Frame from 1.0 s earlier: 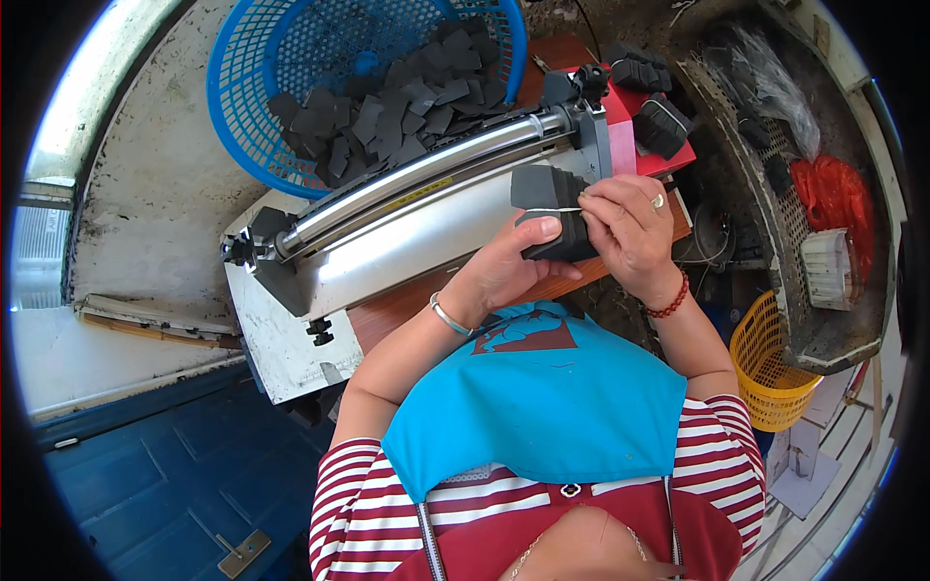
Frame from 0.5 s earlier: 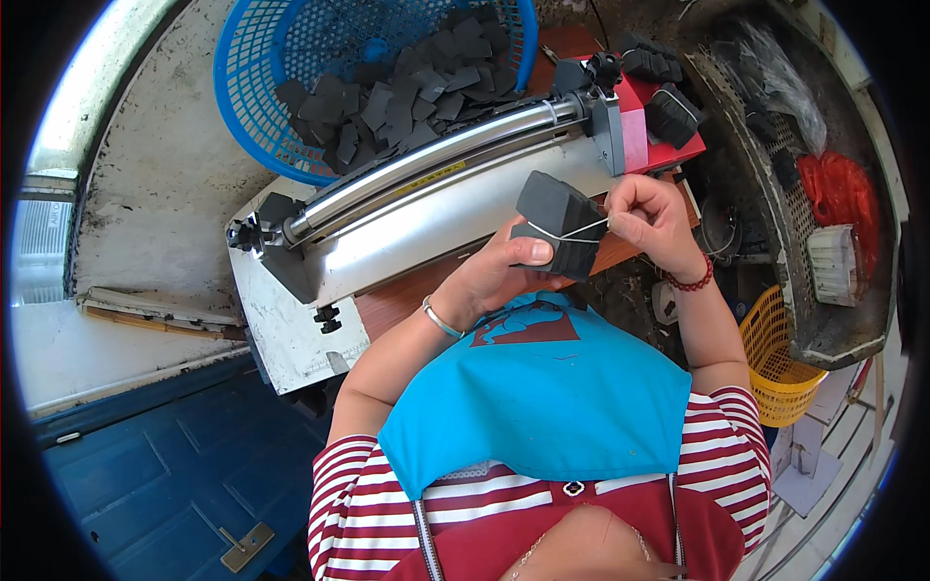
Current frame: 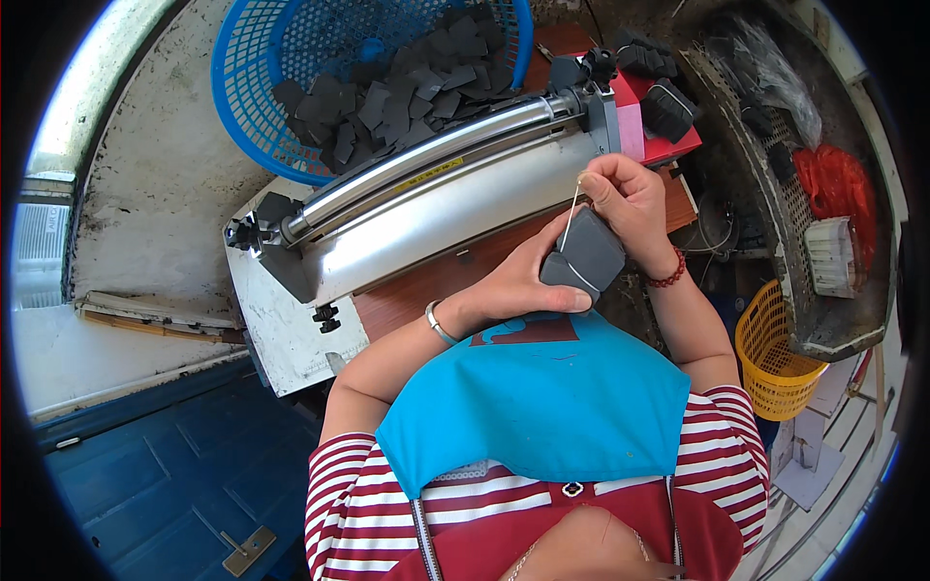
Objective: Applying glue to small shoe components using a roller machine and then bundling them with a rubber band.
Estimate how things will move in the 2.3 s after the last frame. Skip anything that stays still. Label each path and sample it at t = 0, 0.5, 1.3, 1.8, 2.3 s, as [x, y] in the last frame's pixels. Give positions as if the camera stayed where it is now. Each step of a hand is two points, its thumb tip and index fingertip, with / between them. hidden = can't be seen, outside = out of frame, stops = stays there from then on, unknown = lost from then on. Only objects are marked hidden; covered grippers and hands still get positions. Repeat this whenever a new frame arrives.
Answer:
stack of dark gray shoe pieces: [584, 257] [534, 248] [533, 240] [536, 228] [564, 236]
white rubber band: [564, 247] [537, 266] [563, 252] [564, 238] [573, 243]
left hand: [584, 308]/[588, 219] [477, 257]/[548, 198] [470, 230]/[562, 207] [467, 209]/[563, 204] [526, 241]/[569, 224]
right hand: [584, 179]/[585, 183] [615, 234]/[611, 251] [634, 236]/[626, 248] [643, 252]/[624, 260] [620, 225]/[610, 221]

